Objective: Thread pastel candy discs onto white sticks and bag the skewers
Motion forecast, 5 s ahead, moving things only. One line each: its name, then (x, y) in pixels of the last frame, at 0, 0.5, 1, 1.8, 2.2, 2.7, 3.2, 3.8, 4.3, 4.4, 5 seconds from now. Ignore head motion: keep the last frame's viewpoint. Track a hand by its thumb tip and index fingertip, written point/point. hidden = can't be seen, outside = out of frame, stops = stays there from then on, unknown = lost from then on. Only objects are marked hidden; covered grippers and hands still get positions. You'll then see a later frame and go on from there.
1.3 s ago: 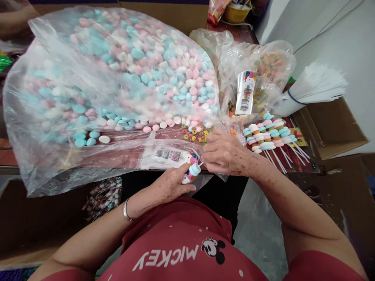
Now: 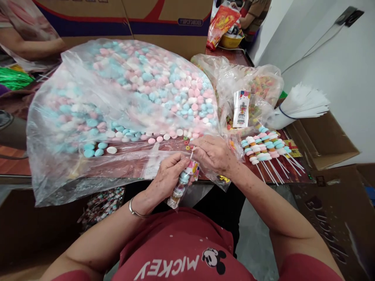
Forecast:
pastel candy skewer: (182, 184) (181, 181) (176, 195) (175, 195) (180, 189) (186, 181) (198, 187) (189, 188) (186, 177) (185, 178) (174, 186)
clear printed candy wrapper: (180, 187) (180, 184) (174, 197) (174, 197) (200, 177) (184, 184) (196, 191) (187, 191) (184, 180) (184, 181) (171, 186)
gold twist tie: hidden hidden hidden hidden hidden hidden (229, 160) (206, 172) (195, 160) (195, 160) (187, 161)
small bag of gold twist ties: (223, 179) (223, 179) (223, 179) (223, 179) (223, 179) (226, 171) (235, 166) stops
left hand: (192, 160)/(187, 168) (186, 155)/(184, 161) (192, 175)/(191, 177) (198, 178)/(189, 190) (199, 183)/(201, 186) (197, 167)/(193, 172) (211, 172)/(203, 174) (204, 170)/(196, 174) (197, 159)/(191, 161) (198, 158)/(191, 161) (194, 184)/(196, 182)
right hand: (195, 149)/(188, 145) (184, 163)/(189, 165) (190, 176)/(185, 171) (198, 184)/(191, 175) (201, 183)/(205, 187) (241, 170)/(239, 174) (235, 164)/(229, 165) (205, 158)/(203, 162) (201, 162)/(197, 168) (198, 164)/(195, 167) (193, 184)/(195, 183)

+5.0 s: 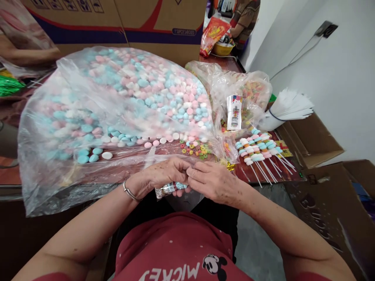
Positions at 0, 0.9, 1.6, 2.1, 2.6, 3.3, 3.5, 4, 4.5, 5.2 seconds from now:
pastel candy skewer: (171, 188) (169, 147) hidden hidden hidden hidden hidden hidden hidden hidden
clear printed candy wrapper: (168, 189) (169, 145) hidden hidden hidden hidden hidden hidden hidden hidden
gold twist tie: (184, 163) (168, 165) hidden hidden hidden hidden hidden hidden hidden hidden
small bag of gold twist ties: (230, 167) (230, 167) (230, 167) (230, 167) (224, 164) (221, 169) (221, 169) (221, 169) (224, 163) (215, 160)
stack of printed wrappers: (161, 167) (161, 167) (161, 167) (161, 167) (186, 171) (188, 172) (188, 172) (188, 170) (182, 170) (175, 166)
right hand: (189, 185)/(191, 184) (174, 163)/(170, 170) (178, 185)/(173, 186) (207, 185)/(206, 181) (210, 183)/(210, 177) (216, 148)/(213, 137) (217, 144)/(212, 136) (217, 137)/(212, 130) (226, 140)/(217, 138) (186, 165)/(187, 163)

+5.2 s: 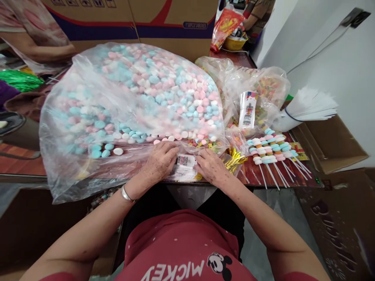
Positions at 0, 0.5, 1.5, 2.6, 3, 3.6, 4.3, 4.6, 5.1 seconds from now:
stack of printed wrappers: (185, 166) (181, 167) (173, 171) (186, 154) (192, 146) (188, 165) (194, 174) stops
left hand: (175, 154)/(180, 151) (166, 159)/(170, 150) (161, 152)/(163, 156) (159, 151)/(161, 154) (170, 181)/(168, 186) (170, 174)/(173, 168) (190, 172)/(190, 164) (191, 167)/(190, 168) (189, 162)/(190, 167)
right hand: (194, 164)/(195, 163) (190, 168)/(191, 160) (185, 171)/(182, 169) unknown

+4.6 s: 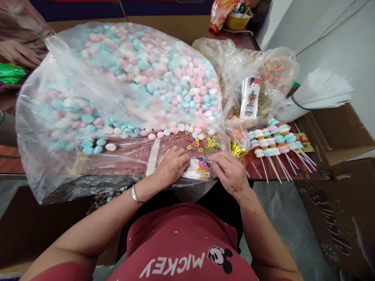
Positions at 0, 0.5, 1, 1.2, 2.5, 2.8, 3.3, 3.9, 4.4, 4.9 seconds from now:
clear printed candy wrapper: hidden hidden hidden hidden (199, 172) (196, 175) (189, 180) (172, 174) (169, 174) (167, 172)
pastel candy skewer: hidden hidden hidden hidden hidden hidden (272, 148) (221, 153) (219, 162) (219, 160)
left hand: (189, 161)/(188, 163) (187, 157)/(188, 162) (190, 157)/(190, 163) (190, 156)/(191, 160) (202, 167)/(205, 169) (200, 168)/(198, 175) (198, 166)/(198, 172) (185, 164)/(179, 170) (186, 166)/(175, 172) (183, 164)/(173, 171)
right hand: (213, 161)/(206, 161) (209, 161)/(203, 161) (210, 161)/(204, 161) (210, 160)/(206, 155) (217, 167)/(219, 150) (236, 165)/(240, 151) (283, 163)/(275, 165) (254, 160)/(248, 157) stops

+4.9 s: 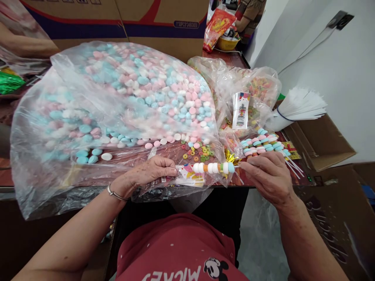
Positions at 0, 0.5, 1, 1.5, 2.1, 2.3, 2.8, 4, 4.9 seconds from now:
clear printed candy wrapper: (162, 181) (163, 180) (165, 180) (165, 178) (166, 180) (167, 182) (161, 178) (143, 176) (149, 175)
pastel candy skewer: (213, 168) (215, 164) (213, 165) (212, 167) (213, 169) (211, 170) (208, 158) (185, 151) (189, 157)
left hand: (179, 173)/(169, 180) (178, 173)/(170, 179) (180, 171)/(171, 178) (179, 168)/(171, 175) (179, 168)/(173, 175) (181, 171)/(178, 175) (175, 161)/(173, 168) (159, 165)/(156, 173) (163, 162)/(157, 172)
right hand: (245, 168)/(238, 166) (247, 167)/(240, 164) (245, 169)/(238, 166) (243, 171)/(237, 169) (244, 173)/(239, 172) (241, 173)/(236, 171) (238, 162)/(234, 159) (217, 147)/(208, 146) (223, 156)/(213, 158)

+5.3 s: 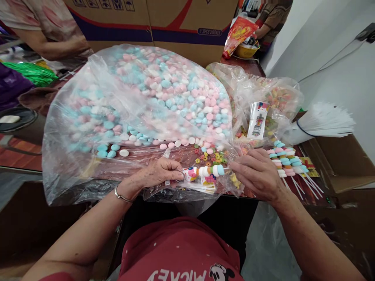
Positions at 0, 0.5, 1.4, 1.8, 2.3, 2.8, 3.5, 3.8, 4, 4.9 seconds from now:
clear printed candy wrapper: (171, 182) (168, 191) (180, 192) (171, 195) (172, 202) (177, 191) (175, 149) (169, 152) (168, 153) (185, 157)
pastel candy skewer: (206, 172) (199, 178) (199, 184) (197, 182) (197, 188) (194, 190) (189, 167) (186, 170) (186, 169) (190, 165)
left hand: (185, 178)/(177, 182) (190, 186)/(192, 183) (199, 198)/(205, 176) (187, 204)/(185, 187) (196, 210)/(196, 196) (188, 195)/(195, 190) (189, 145)/(181, 137) (180, 136)/(178, 142) (175, 134)/(173, 143) (191, 152)/(191, 151)
right hand: (236, 167)/(229, 167) (225, 172)/(222, 177) (215, 180)/(214, 187) (225, 176)/(221, 180) (223, 182)/(219, 182) (211, 193)/(217, 203) (204, 188)/(198, 195) (204, 191)/(199, 197) (206, 190)/(199, 191) (197, 183)/(194, 190)

